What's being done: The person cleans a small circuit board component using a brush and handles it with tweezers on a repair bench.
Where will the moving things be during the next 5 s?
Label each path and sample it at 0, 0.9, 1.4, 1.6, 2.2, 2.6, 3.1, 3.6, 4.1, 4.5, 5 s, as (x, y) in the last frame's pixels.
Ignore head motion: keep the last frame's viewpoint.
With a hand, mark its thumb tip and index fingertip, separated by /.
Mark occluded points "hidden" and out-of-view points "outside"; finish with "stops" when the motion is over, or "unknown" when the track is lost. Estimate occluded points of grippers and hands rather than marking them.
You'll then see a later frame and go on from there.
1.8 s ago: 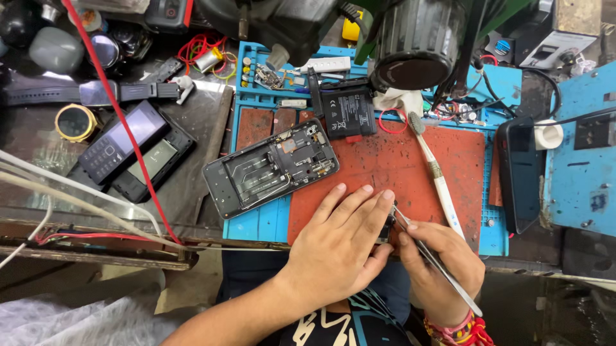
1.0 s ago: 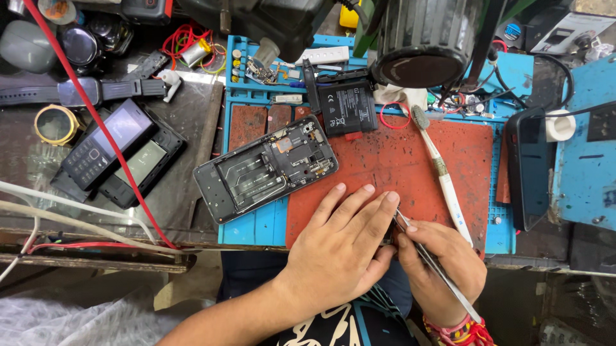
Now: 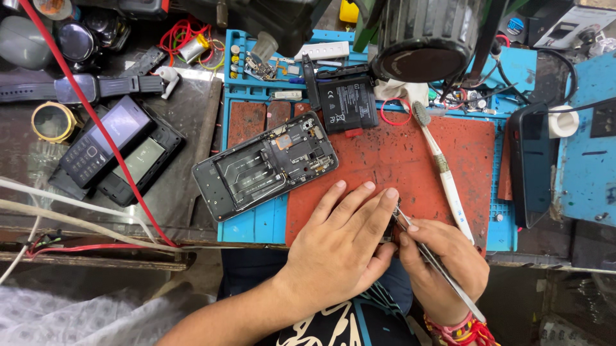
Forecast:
right hand: (402, 232)/(414, 224) (406, 231)/(416, 223) (409, 227)/(419, 221) (408, 229)/(419, 221) (407, 228)/(417, 221) (407, 228)/(419, 221) (410, 226)/(421, 218) stops

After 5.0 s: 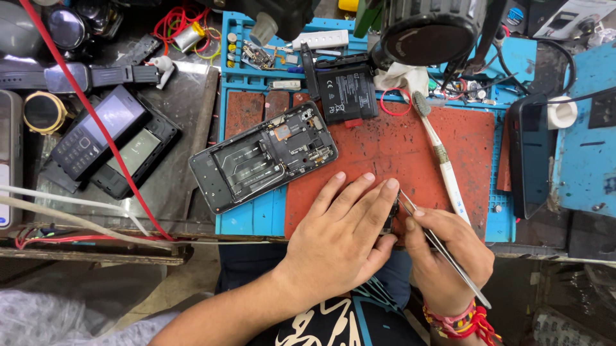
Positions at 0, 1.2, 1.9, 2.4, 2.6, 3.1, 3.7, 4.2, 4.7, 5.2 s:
small circuit board: (391, 216) (387, 207) (393, 215) (390, 220) (391, 222) (393, 223) (391, 222) (392, 224) (383, 230) (385, 225)
metal tweezers: (443, 250) (548, 258) (467, 171) (466, 180) stops
white toothbrush: (443, 161) (443, 161) (443, 161) (428, 250) (421, 246) (419, 263) (462, 257) (488, 251) (434, 210) (438, 209)
left hand: (389, 240)/(391, 181) (391, 244)/(407, 204) (392, 247)/(393, 200) (393, 245)/(390, 188) (392, 245)/(389, 190) (395, 245)/(392, 189) (383, 248)/(388, 190) (374, 236)/(390, 194) (367, 249)/(384, 205) (369, 241)/(377, 190)
right hand: (411, 215)/(421, 210) (550, 240)/(502, 239) (447, 189)/(464, 177) (446, 275)/(433, 240) (435, 275)/(424, 240) (422, 290)/(419, 252) (469, 284)/(479, 248) (473, 272)/(495, 239) (402, 233)/(432, 193) (406, 232)/(438, 193)

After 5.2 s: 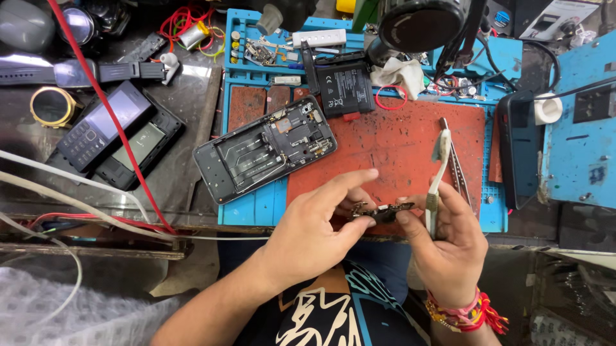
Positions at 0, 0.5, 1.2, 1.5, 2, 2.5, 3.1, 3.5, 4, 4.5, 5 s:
small circuit board: (382, 210) (383, 209) (373, 212) (374, 213) (373, 212) (372, 213) (374, 213) (373, 214) (374, 216) (376, 222) (386, 219)
white toothbrush: (433, 195) (432, 195) (403, 249) (410, 260) (406, 251) (405, 244) (409, 243) (414, 258) (405, 250) (443, 228) (440, 157)
left hand: (367, 224)/(375, 175) (370, 223)/(375, 200) (373, 243)/(378, 188) (376, 240)/(381, 190) (376, 241)/(377, 174) (374, 241)/(376, 173) (375, 242)/(376, 173) (376, 242)/(377, 174) (376, 244)/(379, 176) (374, 252)/(385, 183) (367, 241)/(394, 186)
right hand: (403, 218)/(432, 180) (403, 217)/(429, 180) (397, 275)/(398, 234) (400, 284)/(397, 233) (400, 280)/(398, 231) (401, 275)/(400, 230) (406, 269)/(403, 220) (401, 281)/(401, 233) (397, 275)/(395, 224) (426, 252)/(445, 203) (453, 190)/(473, 157)

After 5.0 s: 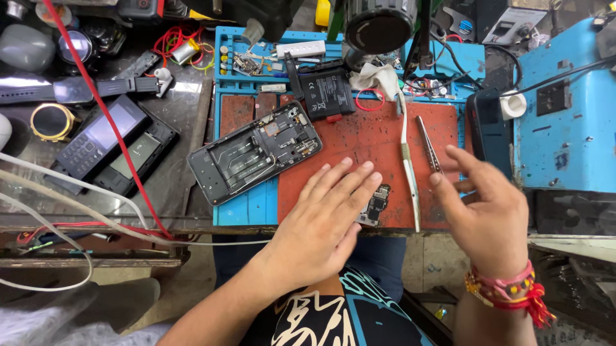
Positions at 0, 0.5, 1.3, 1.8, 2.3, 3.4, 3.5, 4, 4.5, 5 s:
small circuit board: (372, 206) (371, 201) (372, 194) (373, 192) (373, 193) (364, 191) (367, 194) (366, 201) (369, 199) (371, 199)
metal tweezers: (432, 156) (482, 175) (423, 242) (418, 234) (418, 234) (517, 220) (496, 200) (434, 156) stops
white toothbrush: (407, 161) (407, 161) (407, 161) (407, 161) (407, 161) (407, 161) (407, 161) (407, 161) (407, 161) (426, 142)
left hand: (357, 230)/(377, 173) (373, 232)/(376, 170) (364, 225)/(374, 167) (372, 221)/(372, 167) (372, 222)/(371, 166) (376, 225)/(386, 198) (376, 224)/(385, 183) (376, 222)/(357, 167) (377, 221)/(371, 171) (376, 228)/(369, 174)
right hand: (433, 176)/(449, 145) (487, 187)/(501, 148) (393, 224)/(407, 226) (387, 220)/(401, 223) (387, 221)/(401, 225) (513, 209)/(489, 237) (473, 180)/(468, 207) (385, 209)/(388, 188) (379, 220)/(373, 194) (442, 182)/(465, 155)

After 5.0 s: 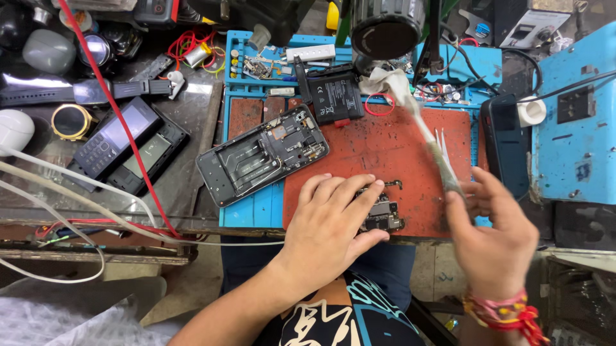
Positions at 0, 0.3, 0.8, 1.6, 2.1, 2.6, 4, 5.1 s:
white toothbrush: (437, 154) (492, 184) (444, 215) (434, 197) (430, 199) (443, 261) (400, 271) (396, 272)
left hand: (384, 238)/(377, 184) (382, 239)/(385, 209) (381, 244)/(386, 218) (381, 242)/(386, 216) (381, 242)/(384, 213) (387, 236)/(385, 207) stops
right hand: (453, 194)/(477, 167) (500, 223)/(504, 192) (470, 233)/(459, 204) (469, 212)/(447, 188) (458, 219)/(443, 194) (448, 282)/(448, 250) (401, 294)/(403, 263) (399, 295)/(400, 263)

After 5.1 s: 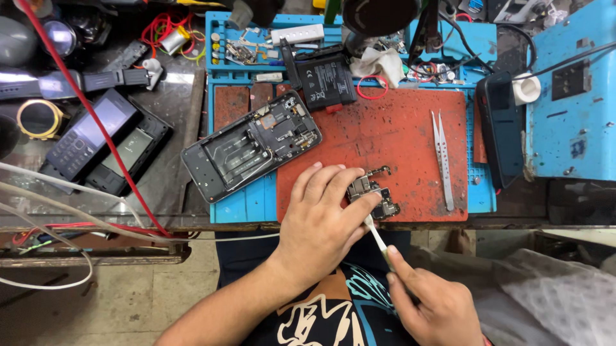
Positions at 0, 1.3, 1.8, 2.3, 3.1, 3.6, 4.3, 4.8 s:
white toothbrush: (391, 261) (401, 258) (398, 251) (397, 253) (408, 262) (396, 258) (392, 262) (410, 265)
right hand: (395, 284)/(394, 252) (401, 280)/(403, 245) (401, 278)/(403, 246) (404, 283)/(405, 251) (410, 283)/(410, 247) (402, 282)/(402, 246) (396, 286)/(393, 251) (420, 291)/(418, 257)

